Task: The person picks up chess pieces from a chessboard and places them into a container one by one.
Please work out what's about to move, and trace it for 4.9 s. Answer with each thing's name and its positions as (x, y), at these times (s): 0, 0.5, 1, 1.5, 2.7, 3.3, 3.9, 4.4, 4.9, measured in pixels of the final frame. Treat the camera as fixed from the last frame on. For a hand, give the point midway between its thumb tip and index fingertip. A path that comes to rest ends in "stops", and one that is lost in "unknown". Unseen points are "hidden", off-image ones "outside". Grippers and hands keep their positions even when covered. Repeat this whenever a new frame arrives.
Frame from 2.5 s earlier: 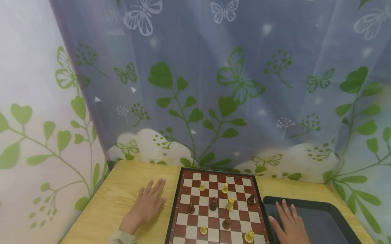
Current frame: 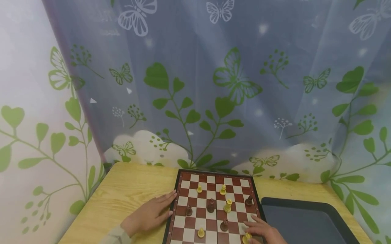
yellow chess rook: (247, 238) (247, 232) (256, 222) (273, 216) (298, 209) (306, 212) (306, 214) stops
right hand: (242, 228) (242, 221) (254, 214) (269, 207) (292, 200) (298, 205) (299, 207) (301, 210) (302, 209)

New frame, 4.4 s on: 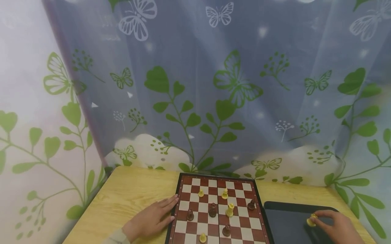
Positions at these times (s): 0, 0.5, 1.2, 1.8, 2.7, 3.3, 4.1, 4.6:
dark brown chess piece: (252, 204) (252, 204) (252, 204) (252, 204) (251, 205) (267, 213) (307, 229) (320, 233)
right hand: (304, 214) (306, 212) (279, 205) (248, 198) (248, 198) (265, 208) (301, 218) (313, 221)

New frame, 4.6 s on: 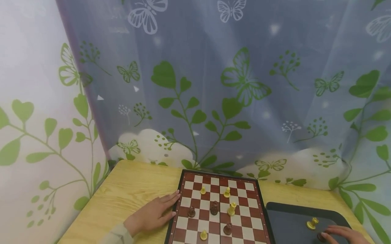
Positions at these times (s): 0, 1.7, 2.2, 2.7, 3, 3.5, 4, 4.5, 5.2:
dark brown chess piece: (322, 237) hidden hidden hidden hidden (337, 239) stops

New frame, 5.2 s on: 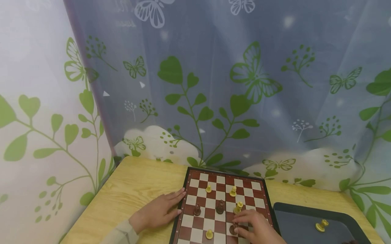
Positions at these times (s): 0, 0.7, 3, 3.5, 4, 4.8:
dark brown chess bishop: (234, 228) (258, 222) hidden hidden hidden hidden
right hand: (232, 222) (255, 215) unknown

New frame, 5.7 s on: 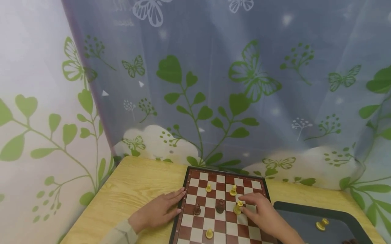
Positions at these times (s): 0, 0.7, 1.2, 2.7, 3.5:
tall yellow chess queen: (238, 207) (238, 207) (237, 207) (249, 211) (274, 224)
right hand: (236, 201) (234, 202) (235, 203) (245, 205) (269, 217)

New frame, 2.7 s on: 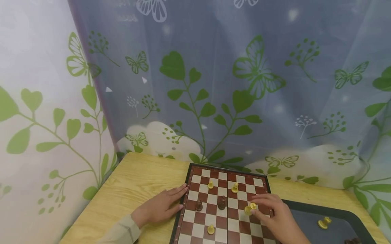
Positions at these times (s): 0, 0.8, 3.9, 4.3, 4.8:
tall yellow chess queen: (250, 209) (276, 222) (302, 239) stops
right hand: (247, 203) (271, 215) (292, 222) (264, 207) (244, 182)

